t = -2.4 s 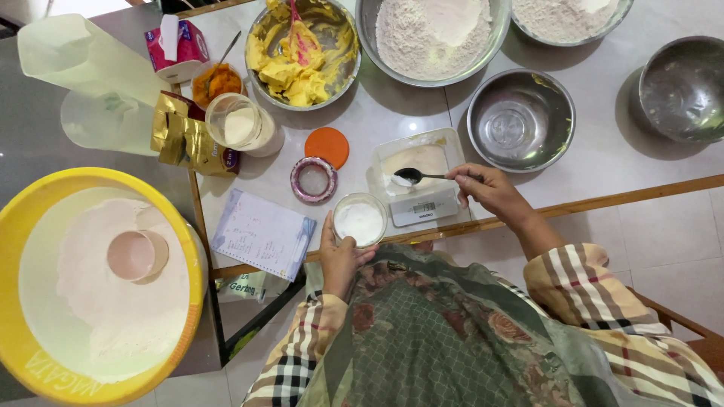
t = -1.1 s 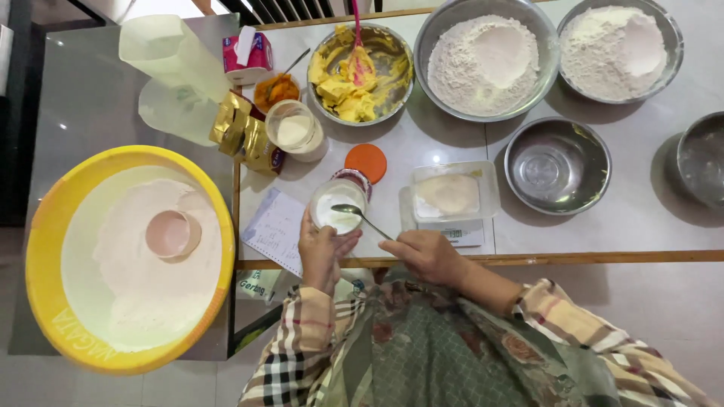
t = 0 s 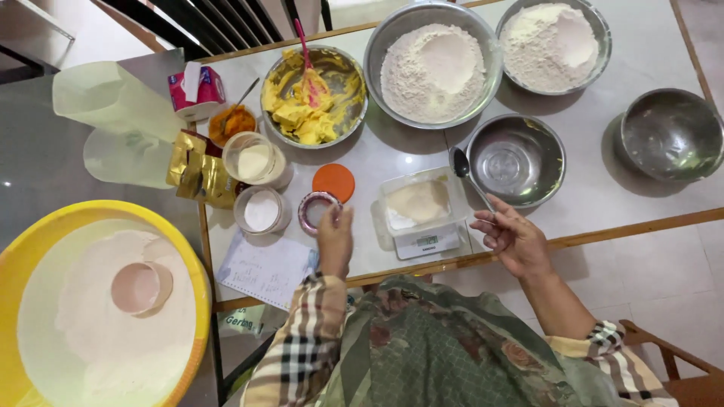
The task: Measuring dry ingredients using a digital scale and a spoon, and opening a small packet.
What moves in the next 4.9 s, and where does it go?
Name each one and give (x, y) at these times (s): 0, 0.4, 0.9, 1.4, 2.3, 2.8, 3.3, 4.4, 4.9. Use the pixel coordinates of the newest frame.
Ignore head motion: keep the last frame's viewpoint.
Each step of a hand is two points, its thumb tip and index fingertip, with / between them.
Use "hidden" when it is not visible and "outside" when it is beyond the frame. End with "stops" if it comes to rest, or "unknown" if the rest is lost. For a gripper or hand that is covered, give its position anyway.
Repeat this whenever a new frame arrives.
metal spoon: (476, 187) (502, 195) (511, 144) (505, 9) (469, 77) (477, 60) (525, 138) (519, 182) (514, 181)
clear rectangular plastic container: (422, 202) (422, 203) (446, 178) (466, 19) (451, 44) (455, 29) (429, 149) (423, 198) (423, 198)
left hand: (351, 206)/(339, 204) (381, 192)/(377, 187) (394, 177)/(394, 179) (411, 45)/(413, 25) (401, 63)/(402, 10) (403, 72)/(396, 17) (373, 147)/(380, 134) (264, 168)/(257, 158) (192, 176)/(195, 176)
right hand: (499, 215)/(489, 196) (485, 236)/(487, 228) (496, 161)/(507, 184) (507, 30)/(510, 43) (475, 70)/(499, 72) (478, 60)/(476, 82) (536, 153)/(527, 161) (540, 191)/(547, 182) (524, 196)/(524, 187)

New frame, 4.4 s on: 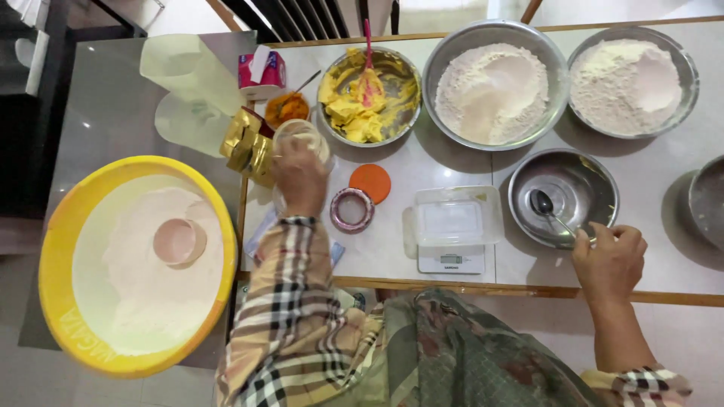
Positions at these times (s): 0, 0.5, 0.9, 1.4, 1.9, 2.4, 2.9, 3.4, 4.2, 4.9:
metal spoon: (560, 222) (555, 219) (554, 221) (545, 218) stops
gold and red foil packet: (261, 161) (261, 161) (249, 157) (346, 213) (580, 305) (556, 247) (545, 240) (543, 244) (525, 243) (522, 240)
left hand: (307, 157)/(303, 146) (241, 151)/(244, 152) (219, 156)/(216, 164) (300, 208)/(319, 202) (546, 307)/(542, 290) (495, 273)/(469, 210) (484, 239)/(448, 189) (482, 207)/(494, 206) (457, 215)/(467, 212) (453, 217)/(460, 215)
right hand: (582, 235)/(591, 228) (563, 238)/(565, 228) (567, 242)/(566, 232) (508, 241)/(473, 239) (555, 242)/(508, 227) (569, 257)/(533, 232) (567, 248)/(543, 231) (567, 238)/(535, 227) (558, 227)/(539, 239) (548, 219)/(539, 236)

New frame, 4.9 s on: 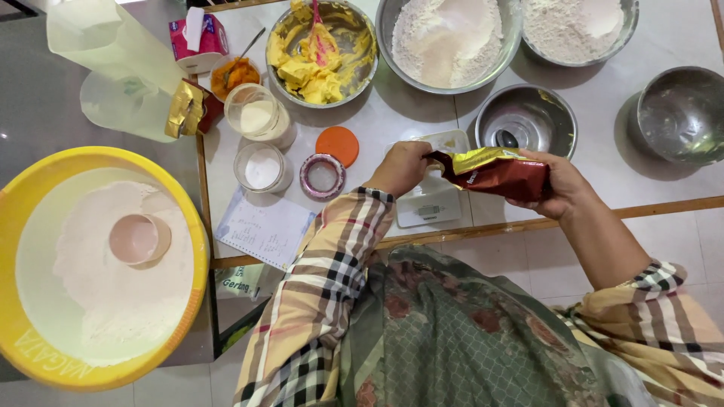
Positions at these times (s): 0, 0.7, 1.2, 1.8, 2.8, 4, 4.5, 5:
left hand: (426, 161)/(433, 158) (441, 154)/(453, 151) (440, 156)/(452, 149) (429, 159)/(437, 156) (437, 152)/(445, 151) (425, 157)/(432, 157) (433, 155)/(440, 155) (435, 154)/(441, 154)
right hand: (519, 144)/(512, 165) (525, 160)/(508, 176) (531, 161)/(511, 175) (523, 154)/(511, 172) (527, 151)/(516, 170) (519, 149)/(509, 170) (522, 152)/(511, 172) (526, 152)/(513, 171)

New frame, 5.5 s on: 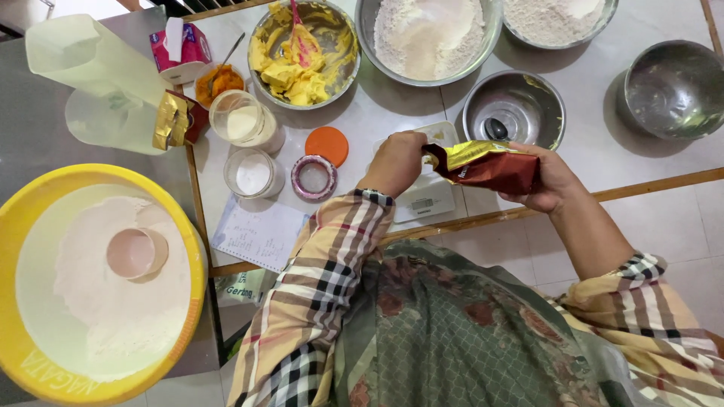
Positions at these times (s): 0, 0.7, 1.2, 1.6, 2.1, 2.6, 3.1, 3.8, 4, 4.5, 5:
left hand: (417, 150)/(424, 151) (415, 151)/(426, 150) (423, 148)/(433, 146) (422, 150)/(433, 147) (418, 151)/(427, 150) (410, 151)/(419, 151) (423, 147)/(434, 144) (426, 145)/(437, 142) (426, 145)/(437, 142) (425, 148)/(435, 143) (413, 152)/(423, 150)

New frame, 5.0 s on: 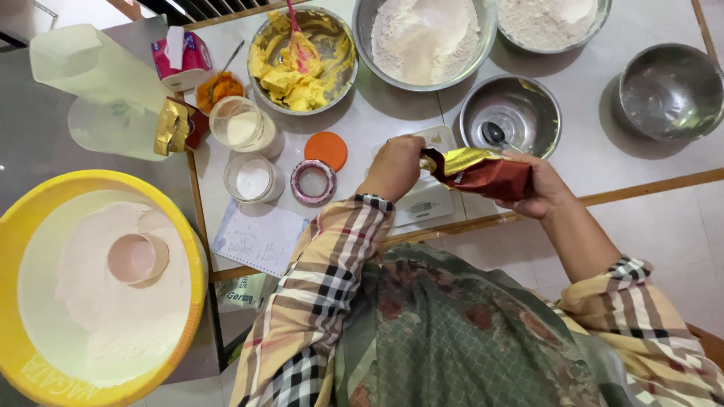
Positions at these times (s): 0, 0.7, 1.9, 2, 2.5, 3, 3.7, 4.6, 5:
clear rectangular plastic container: (421, 161) (421, 161) (421, 161) (421, 161) (421, 161) (415, 162) (477, 9) outside outside
gold and red foil packet: (482, 173) (475, 172) (492, 167) (492, 167) (456, 190) (353, 217) (356, 209) stops
left hand: (410, 155)/(421, 154) (403, 154)/(414, 154) (424, 148)/(436, 143) (424, 148)/(437, 141) (438, 160)/(442, 153) (336, 214)/(338, 213) (340, 211)/(347, 210) (349, 214)/(354, 205) (363, 215)/(360, 212)
right hand: (503, 148)/(495, 166) (496, 147)/(489, 164) (513, 148)/(495, 164) (515, 148)/(495, 164) (457, 167)/(442, 182) (440, 158)/(458, 150) (523, 10)/(526, 10) (507, 12)/(500, 24) (511, 21)/(512, 36)

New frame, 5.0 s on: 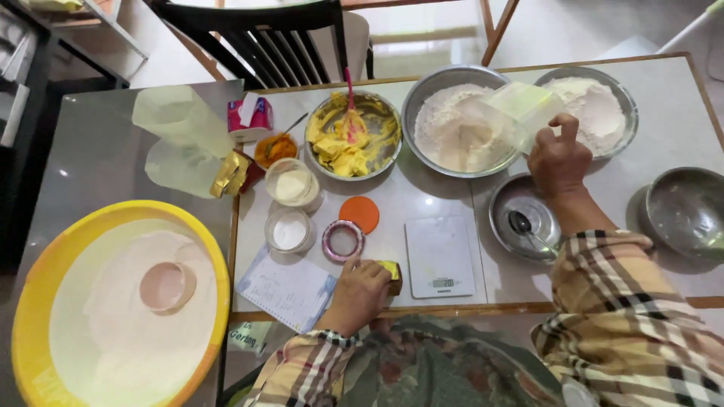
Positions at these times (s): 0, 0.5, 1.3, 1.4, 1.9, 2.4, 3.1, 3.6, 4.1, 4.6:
clear rectangular plastic container: (516, 115) (530, 105) (459, 203) (449, 218) (442, 232) (440, 237) stops
gold and red foil packet: (386, 277) (384, 277) (275, 250) (239, 231) (243, 212) (250, 216) (243, 215) stops
tall clear jar of cream powder: (294, 185) (294, 185) (294, 185) (294, 185) (294, 185) (294, 185) (294, 182) (358, 181) (521, 253) (504, 249)
left hand: (390, 284)/(388, 280) (374, 288)/(381, 285) (247, 254)/(247, 245) (215, 234)/(212, 230) (219, 199)/(211, 200) (242, 202)/(221, 189) (299, 199)/(292, 199) (366, 214)/(355, 216) (503, 280)/(493, 243) (399, 251)/(388, 239)
right hand: (546, 136)/(547, 148) (557, 134)/(557, 131) (491, 213)/(506, 217) (484, 225)/(497, 227) (475, 237)/(486, 237) (469, 238)/(481, 239) (507, 255)/(520, 267) (514, 258)/(505, 256) (565, 254)/(524, 236) (545, 244)/(520, 232)

